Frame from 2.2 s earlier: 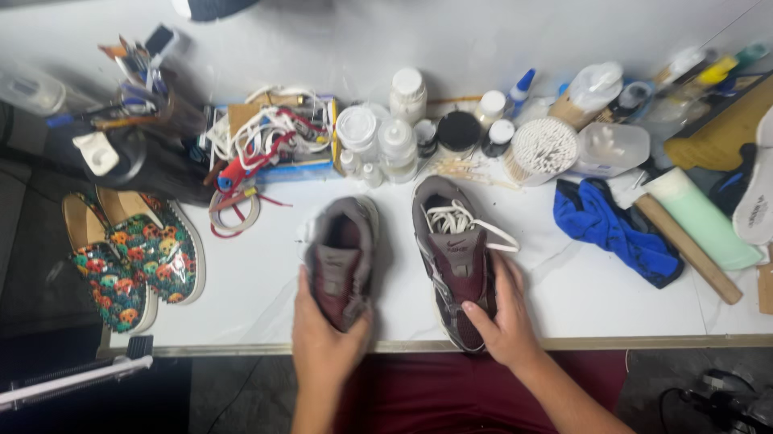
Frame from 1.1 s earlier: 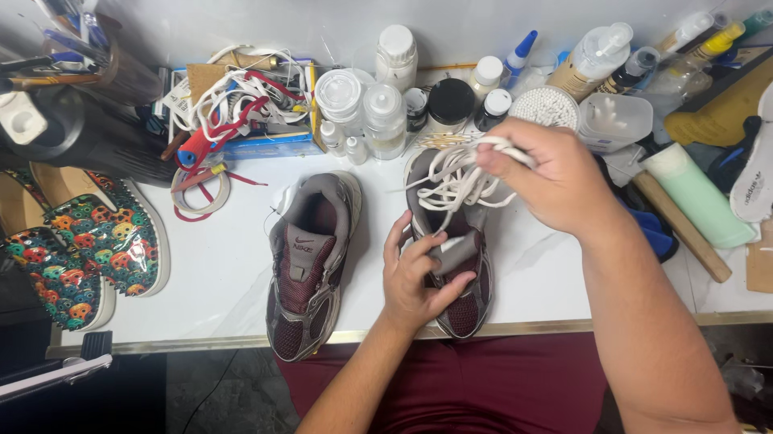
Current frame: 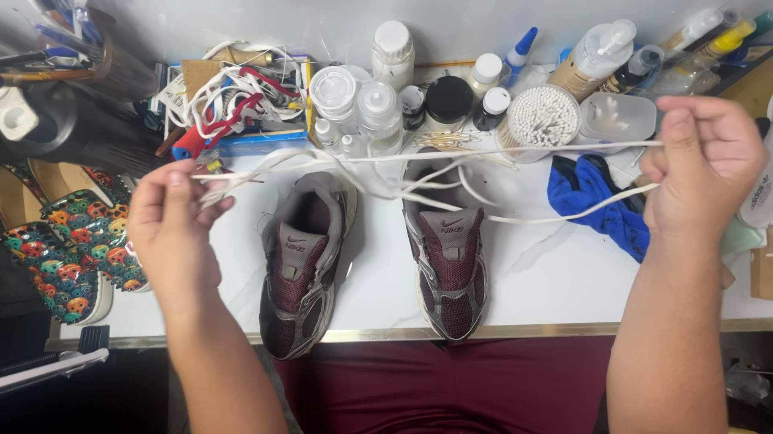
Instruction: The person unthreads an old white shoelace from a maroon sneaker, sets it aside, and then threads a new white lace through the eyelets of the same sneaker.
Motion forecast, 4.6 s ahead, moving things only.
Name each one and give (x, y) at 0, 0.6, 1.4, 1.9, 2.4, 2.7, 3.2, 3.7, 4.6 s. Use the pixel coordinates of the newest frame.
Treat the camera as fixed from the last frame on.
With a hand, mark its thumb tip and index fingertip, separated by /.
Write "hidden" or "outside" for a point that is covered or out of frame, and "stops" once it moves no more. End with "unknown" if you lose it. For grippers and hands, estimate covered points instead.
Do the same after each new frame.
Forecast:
white shoelace: (326, 166) (403, 184) (273, 224) (313, 200) (305, 215) (327, 219) (396, 196) (323, 221) (369, 210)
white shoelace: (483, 181) (451, 181) (502, 175) (506, 182) (504, 171) (506, 169) (507, 168) (530, 167) (519, 169)
left hand: (172, 174)/(186, 168) (364, 217)/(357, 193) (199, 195)/(207, 174) (397, 201)/(411, 191) (275, 200)/(279, 190) (291, 212)/(299, 204) (359, 216)/(359, 203) (255, 161)/(251, 148) (347, 231)/(364, 201)
right hand: (681, 111)/(674, 117) (520, 196)/(521, 173) (572, 182)/(559, 186) (555, 182)/(543, 189) (555, 179)/(542, 190) (556, 178)/(542, 189) (562, 179)/(547, 187) (606, 181)/(587, 183) (525, 188)/(533, 179)

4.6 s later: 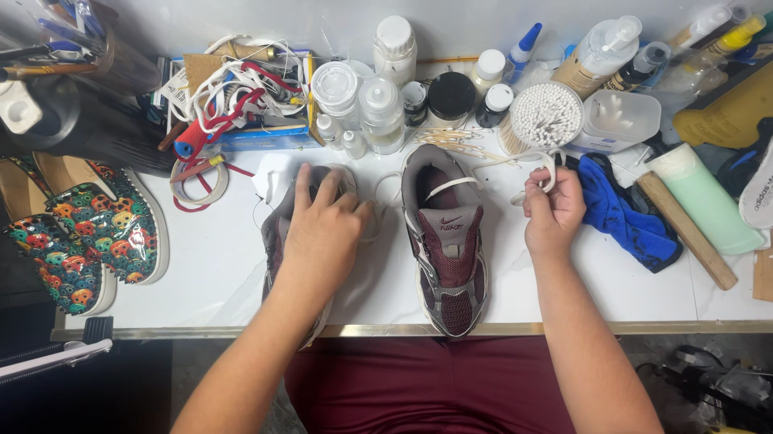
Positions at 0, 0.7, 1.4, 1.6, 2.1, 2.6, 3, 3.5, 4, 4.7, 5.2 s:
maroon and grey Nike sneaker: (278, 241) (278, 241) (278, 241) (278, 241) (278, 241) (278, 241) (278, 241) (314, 247) (290, 253) stops
white shoelace: (372, 203) (328, 214) (388, 199) (314, 196) (312, 199) (345, 202) (341, 196) (306, 197) stops
white shoelace: (525, 166) (523, 160) (524, 158) (526, 155) (526, 157) (525, 156) (511, 178) (504, 182) (496, 181) (567, 268) (551, 245)
left hand: (349, 223)/(367, 194) (303, 205)/(295, 186) (363, 226)/(354, 197) (366, 210)/(365, 192) (371, 216)/(376, 213) (309, 211)/(313, 207) (315, 199)/(307, 199) (337, 253)/(296, 223) (491, 324)/(472, 275) (385, 309)/(382, 307) (393, 302)/(416, 286)
right hand: (531, 186)/(539, 177) (529, 185)/(535, 180) (529, 185)/(535, 181) (528, 185)/(534, 182) (529, 185)/(534, 182) (532, 188)/(537, 181) (552, 191)/(542, 185) (563, 187)/(563, 171) (562, 265)/(557, 254) (711, 253)/(711, 248) (663, 258)/(695, 235)

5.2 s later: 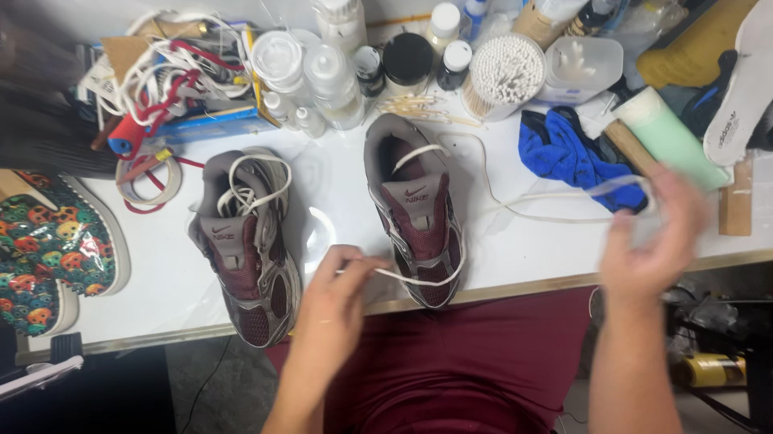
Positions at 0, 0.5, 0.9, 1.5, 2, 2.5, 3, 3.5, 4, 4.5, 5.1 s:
maroon and grey Nike sneaker: (415, 211) (415, 211) (415, 211) (415, 211) (419, 208) (416, 198) (418, 189) (414, 187) (412, 191) (410, 182) (407, 181)
white shoelace: (519, 207) (530, 197) (517, 195) (542, 182) stops
stack of clear plastic cups: (278, 58) (278, 58) (278, 58) (278, 58) (278, 58) (278, 36) (305, 68) (301, 42) stops
left hand: (359, 283)/(381, 264) (426, 277)/(404, 256) (408, 260)/(399, 249) (405, 264)/(395, 258) (398, 264)/(388, 258) (274, 60)/outside (295, 89)/(281, 13) (308, 53)/outside (257, 16)/outside (204, 56)/(204, 25) (266, 52)/(261, 41)
right hand: (628, 211)/(658, 184) (464, 268)/(468, 257) (474, 238)/(476, 232) (484, 193)/(487, 181) (448, 180)/(434, 151) (449, 166)/(437, 142) (451, 160)/(439, 138) (449, 163)/(436, 140) (449, 168)/(438, 144) (446, 162)/(437, 139) (444, 161)/(433, 139)

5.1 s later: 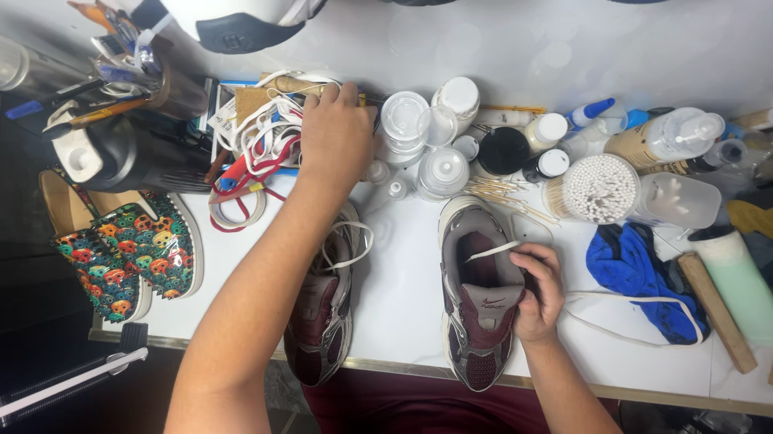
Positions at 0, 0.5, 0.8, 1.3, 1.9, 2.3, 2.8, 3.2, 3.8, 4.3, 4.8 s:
maroon and grey Nike sneaker: (482, 293) (483, 296) (480, 300) (492, 325) (492, 325) (492, 325) (492, 325) (492, 325) (492, 325) (485, 315) (512, 305)
blue and silver nail clipper: hidden (379, 101) (407, 164) (477, 324) (499, 405) (496, 415) (494, 403) (505, 395) (491, 389) (499, 385) (533, 379)
left hand: (370, 133)/(368, 121) (364, 119)/(356, 108) (323, 124)/(319, 106) (446, 336)/(455, 307) (491, 432)/(475, 433) outside/(481, 424) (488, 429)/(475, 413) (474, 385)/(455, 357) (465, 373)/(460, 358) (463, 354)/(464, 346) (507, 352)/(513, 344)
right hand: (527, 296)/(514, 256) (527, 298)/(516, 257) (526, 300)/(515, 258) (525, 371)/(535, 320) (516, 404)/(518, 410) (505, 401)/(499, 393) outside/(504, 385) (492, 413)/(529, 393) (478, 391)/(510, 382) (481, 384)/(517, 374) (511, 378)/(554, 374)

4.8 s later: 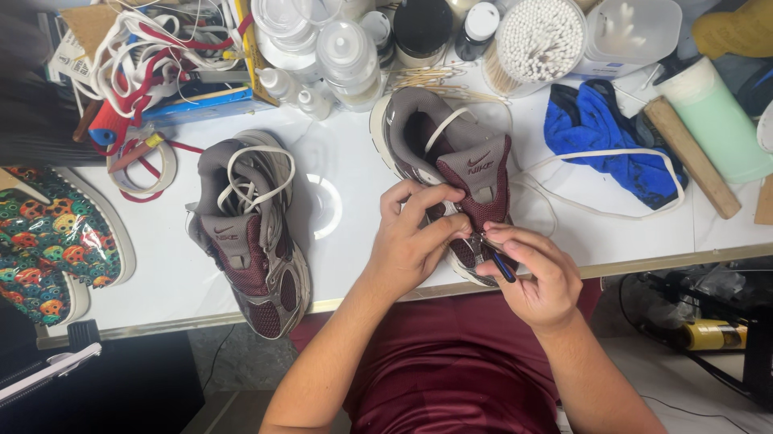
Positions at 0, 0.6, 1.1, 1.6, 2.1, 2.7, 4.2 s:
maroon and grey Nike sneaker: (453, 178) (462, 167) (462, 168) (451, 188) (436, 180) stops
blue and silver nail clipper: (493, 254) (505, 245) (508, 245) (521, 228) (465, 225) (456, 226) (454, 227)
left hand: (465, 236)/(468, 224) (485, 224)/(488, 214) (485, 222)/(487, 215) (405, 210)/(398, 219) (428, 231)/(423, 205) (417, 229)/(408, 210) (414, 219)/(406, 215)
right hand: (473, 261)/(511, 242) (479, 257)/(518, 233) (482, 254)/(519, 237) (508, 257)/(543, 218) (453, 242)/(485, 209) (447, 238)/(473, 202) (454, 235)/(471, 220)

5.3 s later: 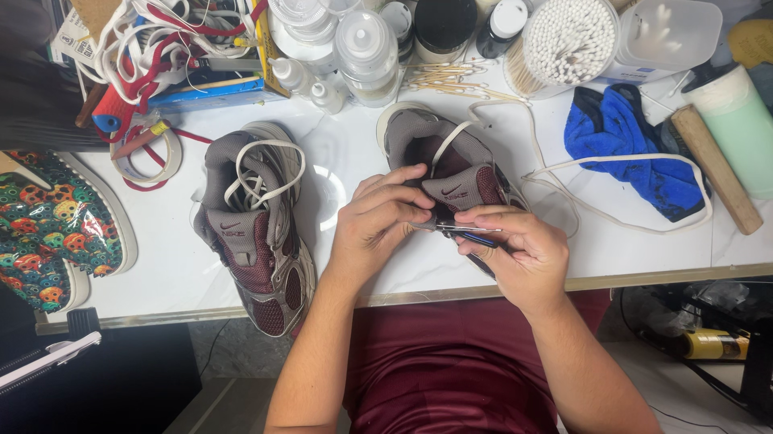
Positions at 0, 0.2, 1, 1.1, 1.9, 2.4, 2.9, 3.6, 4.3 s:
blue and silver nail clipper: (469, 234) (471, 235) (469, 233) (468, 233) (519, 220) (499, 261) stops
left hand: (428, 223)/(422, 219) (430, 225)/(421, 219) (428, 225)/(418, 220) (428, 225)/(418, 220) (438, 228)/(419, 197) (483, 204)/(461, 174) (484, 192)/(465, 177) (483, 193)/(463, 181) (482, 194)/(461, 183)
right hand: (466, 241)/(481, 221) (469, 243)/(483, 225) (460, 244)/(482, 212) (460, 246)/(481, 214) (525, 241)/(549, 208) (481, 262)/(526, 252) (476, 258)/(519, 253) (470, 267)/(515, 251) (481, 272)/(521, 251)

